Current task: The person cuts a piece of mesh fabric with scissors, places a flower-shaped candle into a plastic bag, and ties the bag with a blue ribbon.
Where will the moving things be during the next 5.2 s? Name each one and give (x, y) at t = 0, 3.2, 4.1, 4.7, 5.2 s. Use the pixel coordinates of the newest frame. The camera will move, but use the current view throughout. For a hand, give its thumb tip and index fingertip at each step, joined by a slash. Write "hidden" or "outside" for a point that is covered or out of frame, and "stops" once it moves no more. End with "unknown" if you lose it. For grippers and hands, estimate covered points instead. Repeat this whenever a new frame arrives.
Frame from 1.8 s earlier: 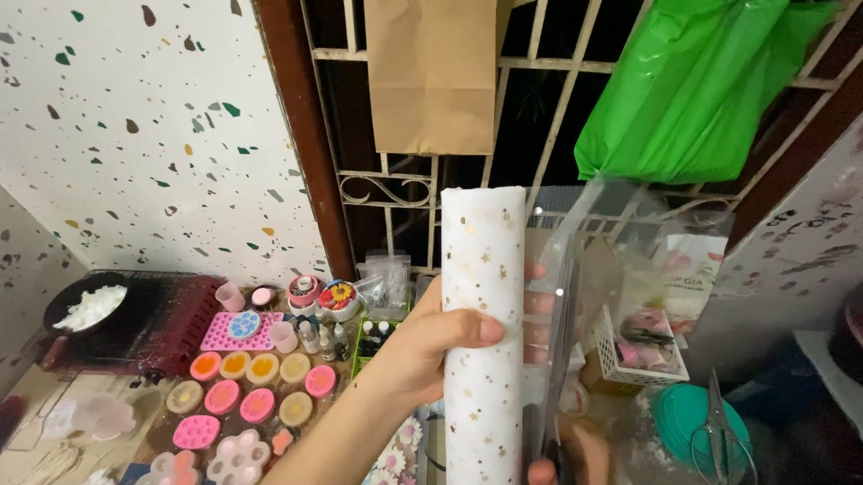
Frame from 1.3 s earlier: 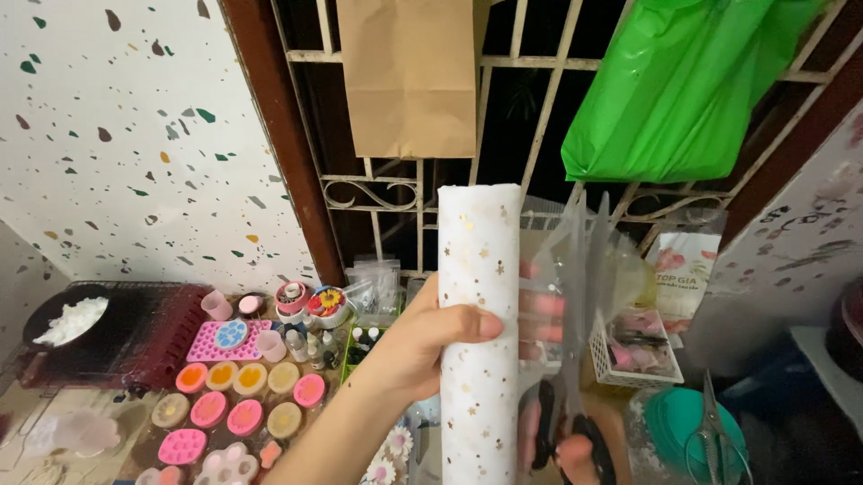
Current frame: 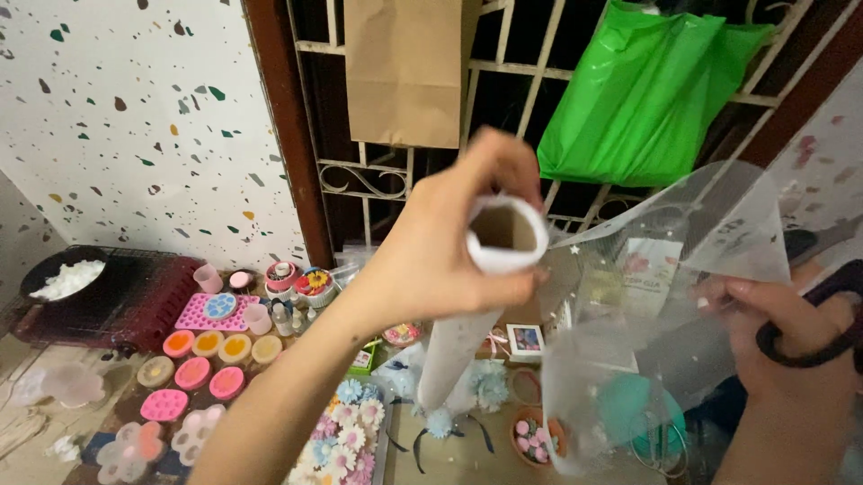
roll of white star-patterned mesh: (467, 321) (414, 369) outside outside outside
black-handled scissors: (829, 313) hidden outside outside outside
sheer star-patterned mesh piece: (667, 317) (524, 315) (492, 348) (525, 365) (485, 341)
left hand: (536, 274)/(523, 184) (443, 333)/(513, 234) (457, 372)/(435, 343) (519, 409)/(487, 350) (443, 368)/(446, 358)

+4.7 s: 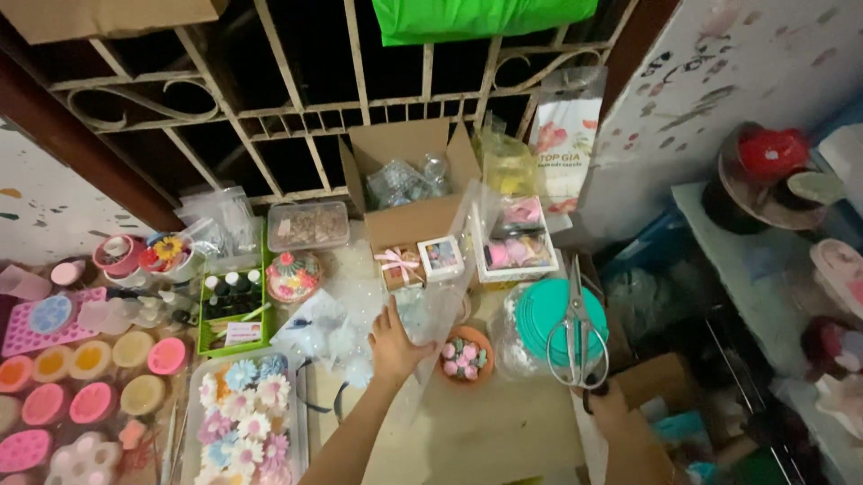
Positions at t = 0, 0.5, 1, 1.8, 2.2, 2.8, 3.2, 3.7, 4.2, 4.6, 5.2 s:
roll of white star-patterned mesh: (593, 438) (573, 428) stops
black-handled scissors: (588, 370) (607, 374) (511, 441) outside stops
sheer star-patterned mesh piece: (431, 296) (376, 287) (208, 373) (306, 351) (255, 331) (346, 295) (371, 302) (320, 372) (342, 379) (305, 384) (293, 373)
left hand: (433, 345)/(385, 292) (329, 335)/(332, 320) (181, 423)/(217, 393) (267, 426)/(310, 364) (275, 416)/(172, 291) outside/(236, 340) (256, 345)/(276, 317) (161, 292)/(218, 304) (235, 287)/(244, 275) (195, 340)/(229, 344) (206, 333)/(214, 332)
right hand: (574, 382)/(591, 379) (592, 404)/(599, 391) outside (353, 409)/(371, 353) (278, 342)/(276, 279) (309, 355)/(310, 340) (364, 340)/(375, 326) (410, 347)/(402, 329) (446, 331)/(428, 319) (439, 338)/(432, 333) (520, 385)/(431, 319)

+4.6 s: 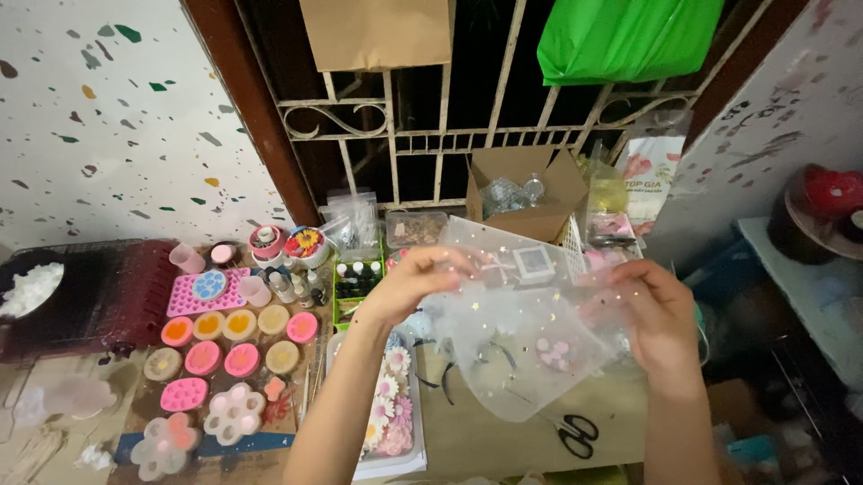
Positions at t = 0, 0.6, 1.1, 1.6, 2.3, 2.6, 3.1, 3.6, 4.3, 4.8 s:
sheer star-patterned mesh piece: (519, 310) (540, 286) (523, 289) (517, 296) (531, 298) (523, 275) (517, 259) (506, 251) (506, 244) (508, 252)
left hand: (455, 266)/(468, 274) (474, 257)/(471, 260) (451, 258)/(440, 263) (441, 247)/(423, 260) (484, 301)/(529, 232) (462, 281)/(474, 224) (440, 248)/(463, 138) (436, 225)/(451, 113) (404, 279)/(431, 173) (425, 274)/(434, 160)
right hand: (621, 283)/(613, 280) (746, 279)/(641, 255) (615, 296)/(621, 261) (607, 289)/(601, 276) (561, 293)/(543, 258) (577, 231)/(564, 237) (591, 275)/(581, 246) (638, 254)/(627, 223) (660, 267)/(687, 220) (664, 254)/(661, 251)

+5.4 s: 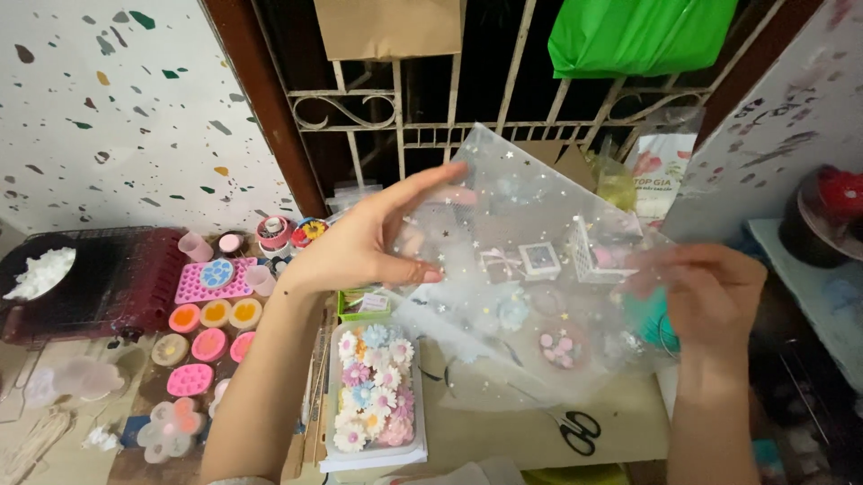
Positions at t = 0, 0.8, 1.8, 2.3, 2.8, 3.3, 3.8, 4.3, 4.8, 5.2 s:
sheer star-patterned mesh piece: (526, 269) (541, 262) (562, 286) (560, 278) (565, 283) (584, 283) (575, 281) (581, 308) (580, 329) (568, 330)
left hand: (431, 275)/(462, 163) (439, 247)/(448, 188) (456, 224)/(462, 217) (466, 210)/(473, 208) (526, 216)/(495, 221) (508, 281)/(505, 270) (490, 234)/(459, 251) (492, 248)/(457, 260) (488, 246)/(454, 255) (480, 236)/(493, 210)
right hand: (679, 268)/(662, 266) (662, 270)/(679, 264) (706, 272)/(711, 276) (689, 281)/(699, 251) (697, 276)/(743, 159) (625, 198)/(621, 218) (640, 216)/(658, 245) (662, 232)/(645, 254) (652, 239)/(641, 256) (623, 289)/(612, 284)

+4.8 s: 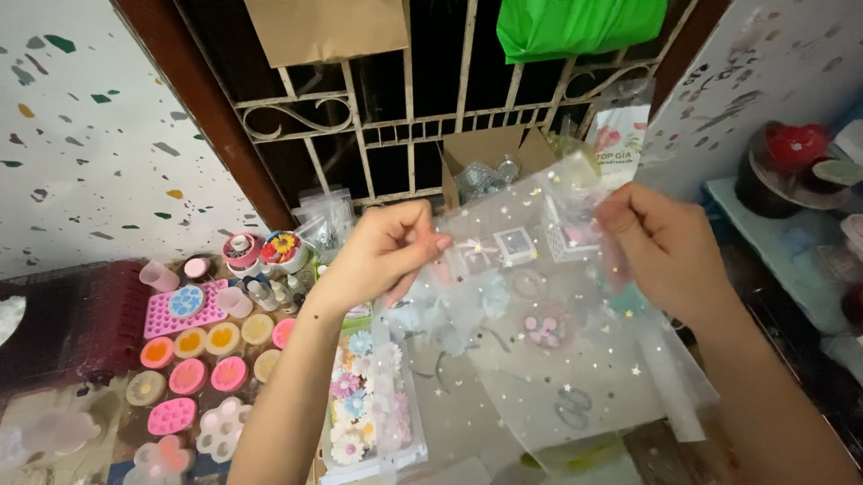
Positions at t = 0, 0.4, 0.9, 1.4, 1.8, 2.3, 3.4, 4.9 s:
sheer star-patterned mesh piece: (546, 310) (537, 313) (517, 289) (516, 255) (512, 247) (502, 269) (516, 292) (503, 304)
left hand: (446, 240)/(413, 253) (437, 231)/(447, 204) (463, 260)/(475, 238) (430, 222)/(441, 222) (433, 265)/(441, 191) (407, 224)/(397, 202) (420, 253)/(408, 263) (452, 284)/(429, 242)
right hand: (605, 212)/(597, 231) (586, 265)/(575, 261) (565, 262)/(563, 272) (673, 284)/(577, 242) (580, 282)/(568, 268) (607, 255)/(621, 219) (637, 241)/(623, 248) (588, 268)/(570, 286)

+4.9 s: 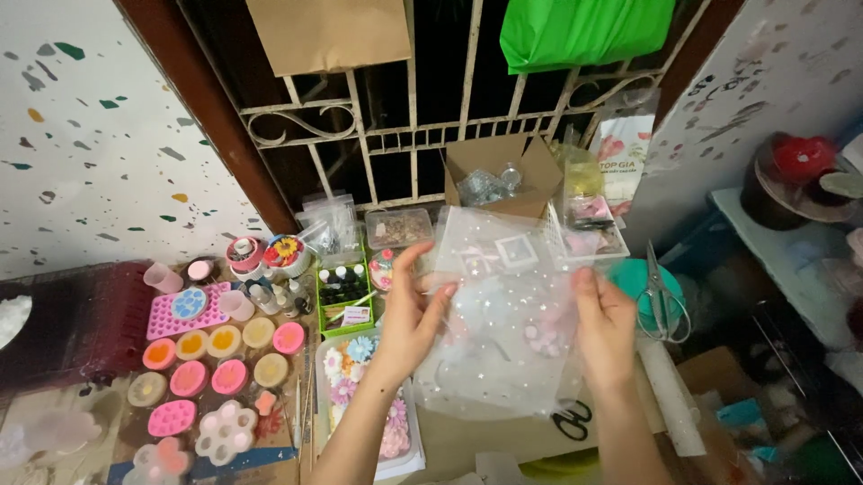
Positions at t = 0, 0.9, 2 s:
sheer star-patterned mesh piece: (502, 310) (511, 330) (497, 350)
left hand: (450, 290)/(428, 247) (472, 318)/(484, 281) (451, 337)/(472, 294)
right hand: (588, 275)/(569, 292) (592, 268)/(589, 297) (562, 278)/(559, 291)

